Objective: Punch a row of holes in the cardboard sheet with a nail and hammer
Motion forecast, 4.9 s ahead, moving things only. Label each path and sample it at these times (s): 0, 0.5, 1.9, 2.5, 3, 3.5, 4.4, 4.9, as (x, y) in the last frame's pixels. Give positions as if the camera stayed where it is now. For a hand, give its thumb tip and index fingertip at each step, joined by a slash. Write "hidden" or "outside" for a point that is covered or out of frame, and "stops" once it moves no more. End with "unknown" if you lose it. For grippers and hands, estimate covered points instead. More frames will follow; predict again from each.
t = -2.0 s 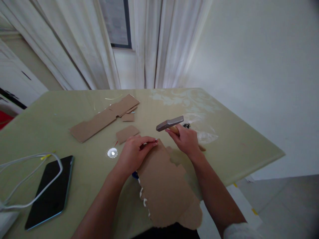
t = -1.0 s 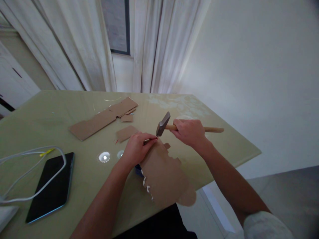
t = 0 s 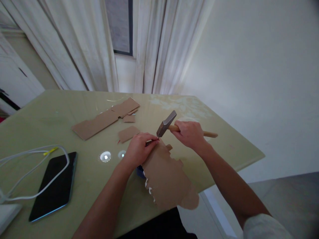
wooden-handled hammer: (178, 129) (178, 130) (179, 131) (178, 133) (177, 134) (177, 134) (175, 136) (175, 136)
left hand: (157, 140)/(159, 141) (157, 141)/(159, 142) (157, 142)/(159, 143) (159, 145)/(158, 142) (162, 146)/(158, 141) stops
right hand: (173, 129)/(178, 130) (173, 130)/(177, 131) (174, 131)/(178, 132) (172, 132)/(176, 133) (171, 133)/(175, 135) (171, 134)/(175, 135) (170, 134)/(174, 136) (168, 134)/(172, 136)

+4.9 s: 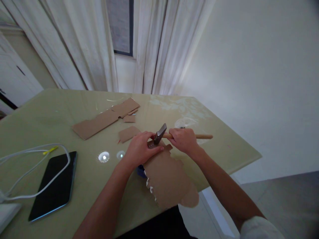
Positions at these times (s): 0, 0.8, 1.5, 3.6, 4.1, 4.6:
wooden-handled hammer: (174, 136) (170, 130) (166, 133) (165, 134) (165, 135) (167, 132)
large brown cardboard sheet with red back: (166, 174) (166, 174) (165, 176) hidden hidden (134, 170)
left hand: (162, 147)/(157, 140) (157, 142)/(155, 147) (155, 139)/(151, 145) unknown
right hand: (168, 134)/(172, 135) (160, 127)/(165, 129) (160, 132)/(161, 130) (160, 134)/(161, 132) (159, 134)/(161, 132) (168, 121)/(159, 124)

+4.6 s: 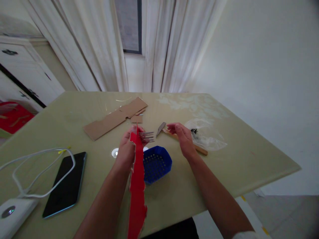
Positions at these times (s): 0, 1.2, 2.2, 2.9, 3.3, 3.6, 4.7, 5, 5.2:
large brown cardboard sheet with red back: (137, 179) (163, 167) (170, 174) (172, 177) (173, 179) (172, 179) (170, 178) (171, 181) (172, 182)
small metal nail: hidden hidden (149, 147) (150, 150) (151, 152) (149, 153) (152, 152) (151, 156) (151, 163)
left hand: (138, 122)/(143, 132) (130, 124)/(142, 124) (143, 149)/(145, 150) (142, 151)/(146, 154) (144, 152)/(146, 156) (143, 153)/(143, 157) (145, 155)/(149, 156) (142, 160)/(147, 163) (141, 170)/(148, 170)
right hand: (176, 124)/(167, 127) (171, 134)/(172, 138) (163, 140)/(163, 139) (160, 143)/(165, 143) (160, 143)/(164, 143) (159, 145)/(164, 144) (160, 146)/(168, 144) (159, 150)/(167, 146) (159, 153)/(167, 147)

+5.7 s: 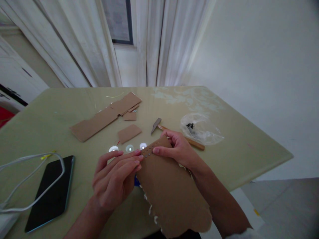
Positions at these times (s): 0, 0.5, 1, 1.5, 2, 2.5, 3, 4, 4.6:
large brown cardboard sheet with red back: (170, 187) (168, 173) (166, 172) (168, 183) (159, 195) (161, 200) (162, 198) (162, 198) (160, 191)
small metal nail: (141, 163) (118, 141) (115, 145) stops
small metal nail: hidden hidden hidden hidden (143, 157) (148, 160) (132, 152) (116, 154) (110, 145)
left hand: (134, 163)/(138, 166) (117, 139)/(116, 139) (116, 142)/(112, 143) (136, 151)/(140, 151) (138, 157)/(141, 156) (139, 158)/(144, 161) (128, 152)/(135, 150) (114, 148)/(112, 142) (111, 142)/(110, 143)
right hand: (153, 152)/(162, 145) (161, 137)/(166, 136) (159, 135)/(165, 134) (157, 141)/(162, 138) (156, 155)/(164, 148) (152, 160)/(161, 156) (153, 158)/(165, 153) (152, 158)/(165, 154) (153, 149)/(165, 148)

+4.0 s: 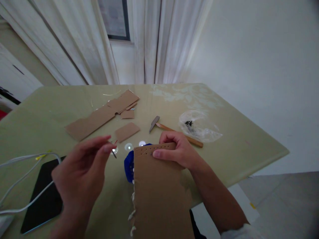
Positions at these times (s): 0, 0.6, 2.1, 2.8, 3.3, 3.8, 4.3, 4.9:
large brown cardboard sheet with red back: (160, 196) (159, 189) (161, 200) (162, 200) (160, 196) (162, 193) (163, 193) (162, 198)
small metal nail: (113, 153) (108, 144) (105, 146) stops
small metal nail: hidden hidden (149, 164) (148, 160) (119, 148) (106, 145) (106, 145) (103, 147)
left hand: (111, 147)/(109, 141) (109, 140)/(108, 142) (143, 161)/(144, 170) (141, 160)/(146, 158) (116, 144)/(114, 141) (105, 143)/(104, 144) (106, 139)/(105, 140) (144, 162)/(146, 160)
right hand: (150, 156)/(164, 152) (152, 147)/(163, 145) (151, 165)/(161, 158) (148, 162)/(159, 155) (148, 158)/(159, 153) (153, 148)/(162, 146) (155, 147)/(161, 146) (152, 154)/(159, 151)

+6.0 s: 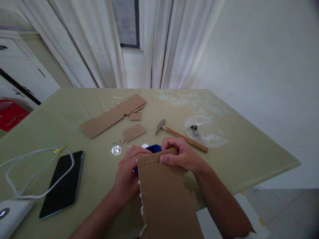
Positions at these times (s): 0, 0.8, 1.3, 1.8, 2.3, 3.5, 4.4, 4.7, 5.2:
large brown cardboard sheet with red back: (167, 199) (168, 197) (167, 193) (165, 193) (166, 193) (163, 197) (165, 196) (162, 196) (163, 199)
small metal nail: (157, 161) (155, 161) (119, 143) (117, 144) (120, 141) stops
small metal nail: hidden hidden hidden hidden (162, 154) (159, 163) (161, 160) (159, 158) (160, 162)
left hand: (152, 161)/(154, 164) (149, 164)/(154, 168) (119, 139)/(116, 136) (122, 140)/(121, 138) (150, 162)/(154, 160) (155, 166)/(152, 172) (152, 166)/(155, 167) (147, 157)/(152, 155) (154, 162)/(160, 162)
right hand: (159, 160)/(166, 156) (155, 160)/(163, 157) (159, 151)/(166, 150) (160, 150)/(167, 149) (164, 152)/(167, 150) (161, 163)/(165, 158) (160, 161)/(165, 156) (159, 157)/(164, 154) (156, 162)/(162, 157)

